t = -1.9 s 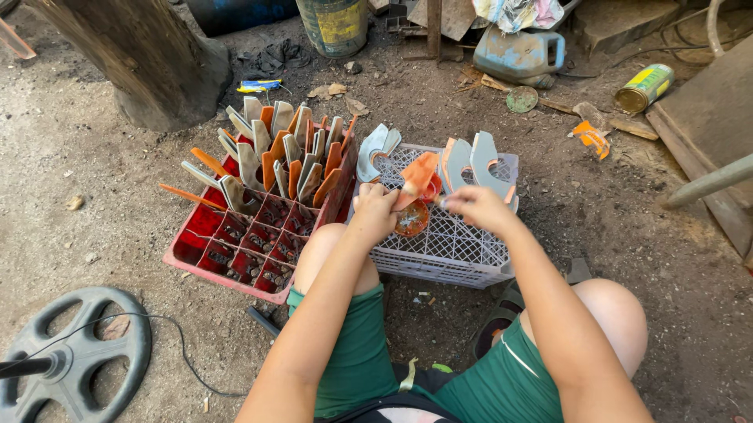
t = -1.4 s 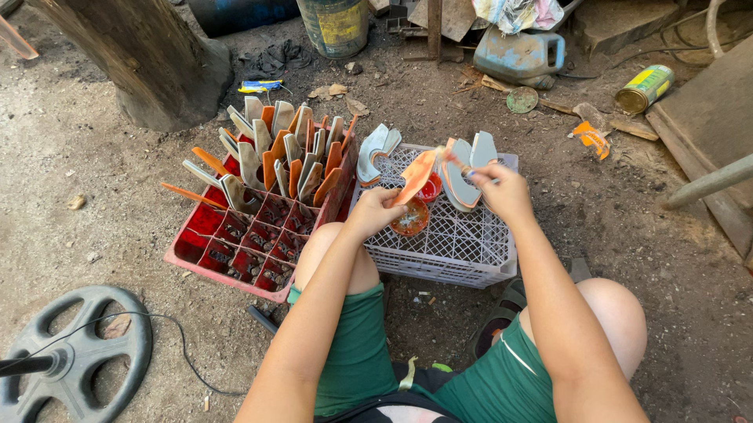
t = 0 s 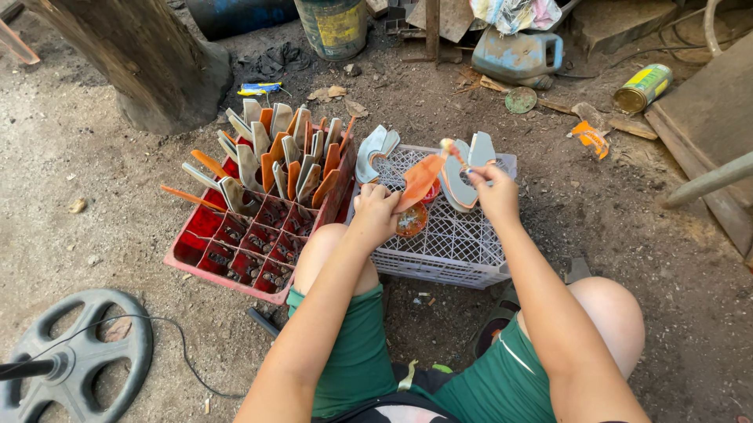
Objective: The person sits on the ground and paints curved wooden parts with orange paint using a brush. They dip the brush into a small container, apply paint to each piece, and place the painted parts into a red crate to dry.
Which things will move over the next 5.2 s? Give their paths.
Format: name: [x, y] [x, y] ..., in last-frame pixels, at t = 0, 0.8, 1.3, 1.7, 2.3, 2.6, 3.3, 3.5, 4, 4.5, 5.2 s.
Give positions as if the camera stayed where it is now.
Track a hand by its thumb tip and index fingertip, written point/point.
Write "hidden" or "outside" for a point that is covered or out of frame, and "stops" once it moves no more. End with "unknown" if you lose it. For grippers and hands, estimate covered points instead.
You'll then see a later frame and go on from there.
orange curved piece: [418, 180] [414, 183] [416, 185] [404, 176] [404, 177] [409, 177] [392, 146] [394, 155] [428, 178] [439, 196] [430, 185]
blue and white toothbrush: [462, 167] [450, 177] [447, 179] [425, 199] [430, 192] [442, 180] [441, 167] [458, 173] [494, 136] [472, 144] [470, 139]
left hand: [395, 215]/[400, 199] [391, 213]/[398, 198] [392, 215]/[397, 201] [394, 204]/[391, 193] [396, 207]/[368, 166] [399, 206]/[380, 167] [396, 174]/[407, 164] [397, 177]/[405, 171] [402, 207]/[410, 176] [399, 228]/[409, 183] [392, 214]/[394, 181]
right hand: [468, 178]/[469, 173] [460, 186]/[462, 182] [450, 190]/[453, 188] [435, 203]/[438, 199] [439, 203]/[442, 198] [450, 186]/[450, 182] [419, 190]/[422, 188] [434, 182]/[438, 178] [473, 163]/[472, 159] [457, 172]/[456, 168] [453, 165]/[453, 161]

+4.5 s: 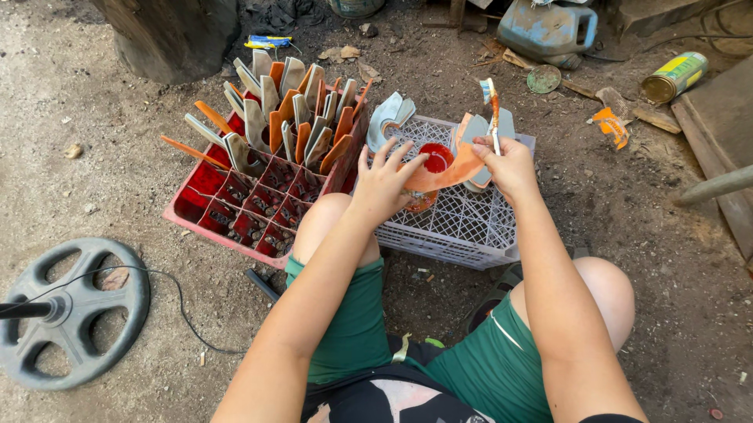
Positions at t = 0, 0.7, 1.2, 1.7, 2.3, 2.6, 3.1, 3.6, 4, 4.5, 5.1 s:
orange curved piece: [453, 172] [445, 159] [423, 139] [418, 134] [434, 132] [434, 128] [429, 132] [427, 133] [428, 145] [433, 144] [412, 137]
blue and white toothbrush: [494, 118] [493, 112] [457, 163] [461, 143] [437, 166] [439, 165] [461, 156] [460, 158] [468, 147] [447, 167] [422, 188]
left hand: [408, 201]/[424, 155] [402, 187]/[407, 151] [396, 178]/[391, 140] [394, 172]/[389, 138] [408, 167]/[401, 140] [411, 167]/[399, 140] [406, 172]/[405, 136] [404, 174]/[405, 142] [400, 179]/[404, 149] [396, 178]/[405, 149] [394, 180]/[390, 154]
right hand: [475, 147]/[474, 142] [471, 139]/[472, 134] [469, 171]/[466, 162] [473, 159]/[473, 147] [444, 177]/[443, 164] [449, 176]/[447, 166] [469, 173]/[467, 164] [467, 172]/[460, 162] [473, 168]/[471, 159] [468, 177]/[463, 167] [438, 200]/[431, 192]

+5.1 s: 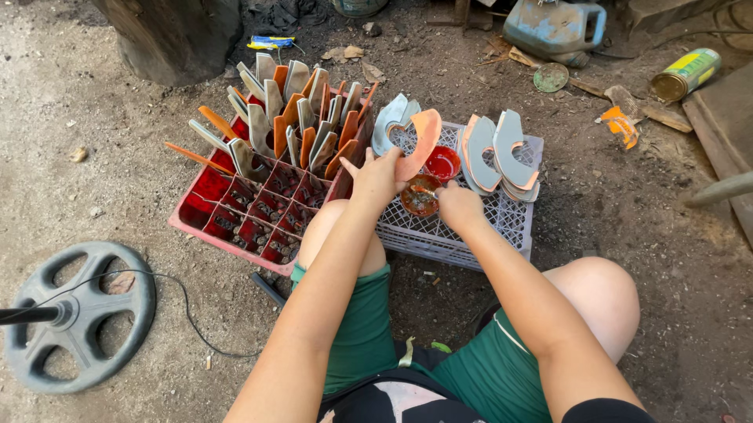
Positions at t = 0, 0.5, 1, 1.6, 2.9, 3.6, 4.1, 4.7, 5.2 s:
orange curved piece: [422, 142] [420, 145] [437, 152] [430, 143] [441, 167] [439, 156] [436, 148] [431, 148] [424, 164]
blue and white toothbrush: [431, 193] [460, 180] [458, 184] [476, 162] [471, 178] [489, 164] [470, 170] [474, 163] [471, 155]
left hand: [403, 186]/[399, 158] [391, 180]/[395, 157] [407, 188]/[419, 160] [393, 172]/[402, 155] [403, 170]/[413, 161] [399, 169]/[413, 156] [398, 172]/[411, 152] [402, 183]/[407, 156] [418, 161]/[433, 167]
right hand: [448, 205]/[440, 197] [475, 192]/[471, 184] [478, 196]/[473, 185] [488, 176]/[485, 166] [485, 187]/[480, 175] [496, 179]/[494, 168] [484, 181]/[480, 171] [482, 174]/[479, 165] [479, 167]/[469, 157]

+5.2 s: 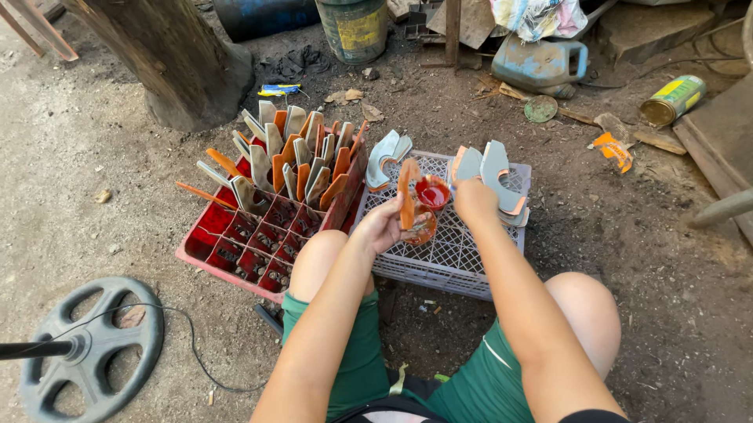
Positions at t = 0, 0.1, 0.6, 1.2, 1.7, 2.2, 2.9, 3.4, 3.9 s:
orange curved piece: [406, 194] [405, 193] [406, 191] [417, 189] [421, 192] [412, 181] [417, 186] [409, 181] [410, 182]
blue and white toothbrush: [454, 183] [453, 174] [453, 174] [458, 184] [469, 180] [445, 185] [469, 174] [449, 182] [451, 177]
right hand: [462, 194]/[453, 185] [466, 183]/[462, 178] [464, 193]/[460, 183] [469, 197]/[464, 181] [473, 194]/[468, 180] [461, 198]/[458, 184] [471, 191]/[471, 179] [462, 196]/[458, 183] [464, 189]/[456, 177]

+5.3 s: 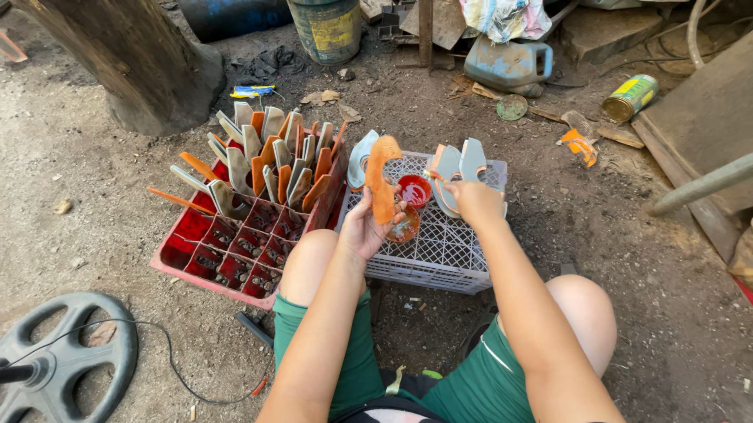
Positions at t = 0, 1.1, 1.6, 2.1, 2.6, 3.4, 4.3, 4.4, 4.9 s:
orange curved piece: [378, 177] [358, 184] [279, 201] [214, 227] [171, 226] [238, 186] [247, 200] stops
blue and white toothbrush: [441, 179] [423, 202] [447, 200] stops
left hand: [366, 188]/[391, 185] [352, 194]/[358, 180] [265, 213]/[266, 193] [201, 244]/[197, 221] [193, 253]/[212, 224] [207, 307]/[218, 278] [227, 296]/[231, 273] [229, 297]/[232, 273] [261, 267]/[259, 239]
right hand: [452, 187]/[451, 187] [421, 186]/[443, 184] [298, 206]/[300, 188] [205, 218]/[207, 198] [140, 210]/[147, 190] [217, 165]/[235, 156] [235, 202]/[235, 176] [231, 203]/[230, 180] [320, 174]/[324, 165]

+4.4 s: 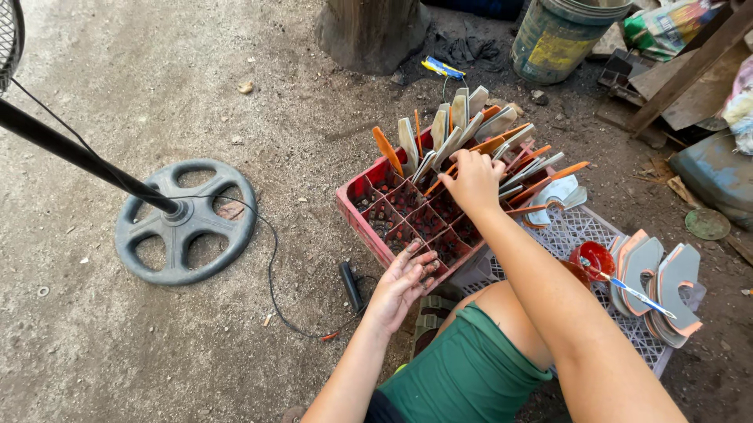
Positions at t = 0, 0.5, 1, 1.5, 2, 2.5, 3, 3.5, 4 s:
light gray curved piece: [673, 284] [673, 284] [696, 261] [687, 280] [676, 279] outside [608, 362] [602, 344] [585, 322]
gray curved piece with orange back: hidden hidden hidden hidden hidden outside [627, 366] [619, 349] [655, 339]
left hand: [418, 264]/[418, 241] [473, 261]/[470, 230] [675, 256]/[674, 225] [652, 275]/[648, 251] [646, 268]/[639, 246] [640, 266]/[634, 247] [635, 329]/[608, 306] [616, 316]/[619, 330] [597, 306]/[601, 300]
right hand: [441, 176]/[456, 156] [573, 208]/[583, 202] [722, 285]/[735, 287] [670, 311]/[691, 305] [667, 309]/[688, 304] outside [632, 371]/[604, 365] [606, 364]/[604, 360] [627, 364]/[629, 369]

